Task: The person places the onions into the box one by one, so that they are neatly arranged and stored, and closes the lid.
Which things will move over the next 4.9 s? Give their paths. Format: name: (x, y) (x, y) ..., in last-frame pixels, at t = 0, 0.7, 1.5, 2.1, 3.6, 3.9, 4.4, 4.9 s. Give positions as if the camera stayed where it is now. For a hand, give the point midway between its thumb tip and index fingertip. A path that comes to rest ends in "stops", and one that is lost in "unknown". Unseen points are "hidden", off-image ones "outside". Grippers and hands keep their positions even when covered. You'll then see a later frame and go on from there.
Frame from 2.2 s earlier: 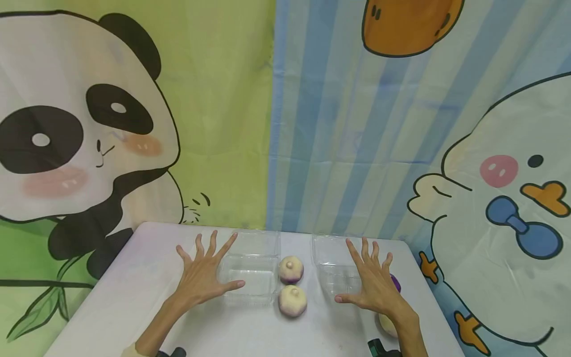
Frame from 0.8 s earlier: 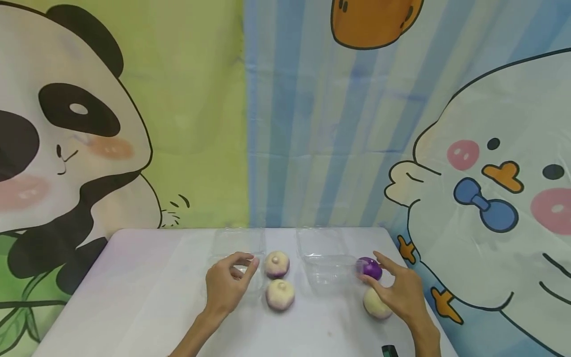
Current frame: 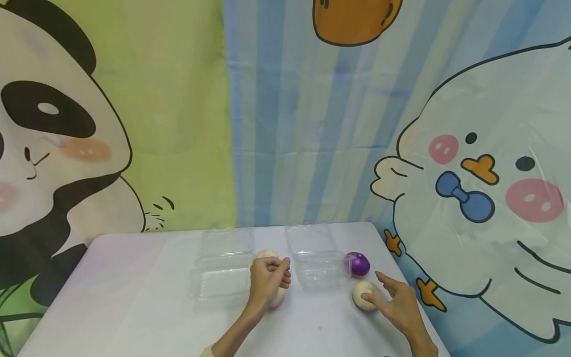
left hand: (288, 266) (299, 264) (303, 265) (305, 271) (304, 291) stops
right hand: (368, 284) (368, 292) (367, 295) (367, 296) (368, 295) stops

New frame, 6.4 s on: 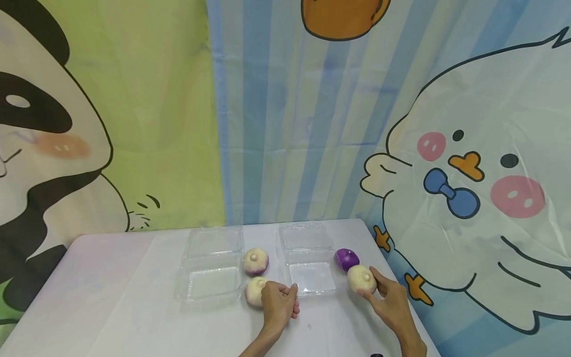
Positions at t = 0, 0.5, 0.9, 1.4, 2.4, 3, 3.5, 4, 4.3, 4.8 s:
white onion: (361, 280) (356, 276) (352, 273) (348, 271) (341, 269) (336, 272) (331, 273) (326, 274) (324, 274) (320, 276)
right hand: (363, 281) (358, 276) (354, 273) (349, 272) (341, 271) (337, 272) (330, 272) (326, 273) (324, 273) (319, 275)

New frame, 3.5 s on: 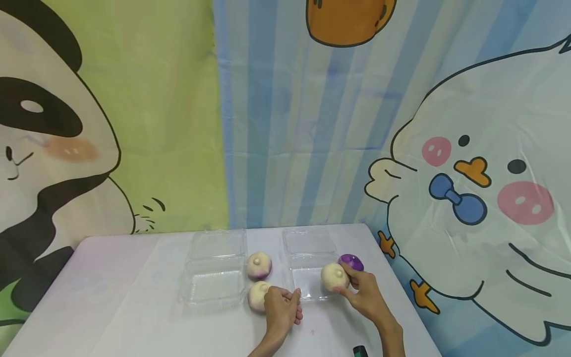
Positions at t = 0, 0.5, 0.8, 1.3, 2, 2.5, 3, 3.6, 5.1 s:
white onion: (335, 278) (330, 279) (327, 279) (324, 281) (320, 283) (318, 284) (315, 284) (310, 285) (308, 284)
right hand: (334, 277) (329, 278) (327, 278) (323, 280) (319, 282) (316, 282) (312, 282) (307, 284) (306, 282)

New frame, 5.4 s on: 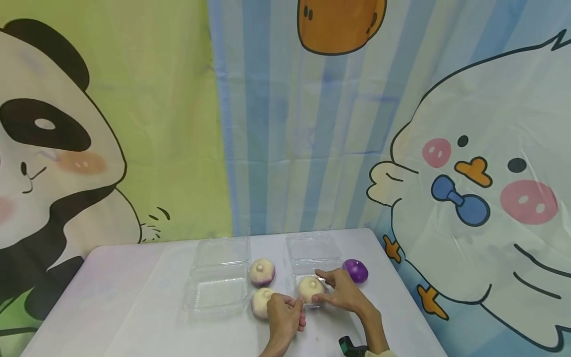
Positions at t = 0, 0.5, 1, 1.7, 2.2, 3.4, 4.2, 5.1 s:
right hand: (310, 286) (316, 283) (325, 274) (340, 267) (348, 265) (355, 267) stops

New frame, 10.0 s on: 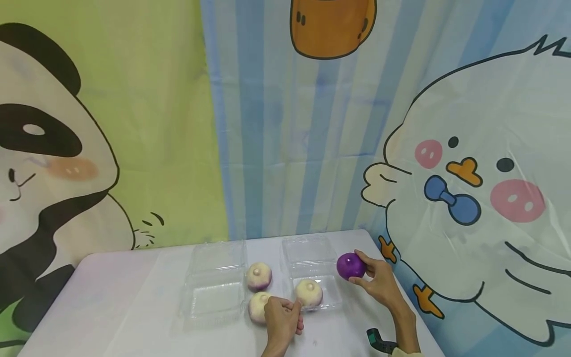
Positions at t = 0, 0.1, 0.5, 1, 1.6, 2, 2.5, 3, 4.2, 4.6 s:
purple onion: (351, 267) (350, 267) (349, 269) (347, 271) (344, 273) (343, 273) (342, 274) (341, 277) (336, 283) (336, 285)
right hand: (350, 267) (350, 267) (348, 269) (346, 270) (344, 272) (342, 272) (341, 274) (339, 277) (333, 284) (331, 286)

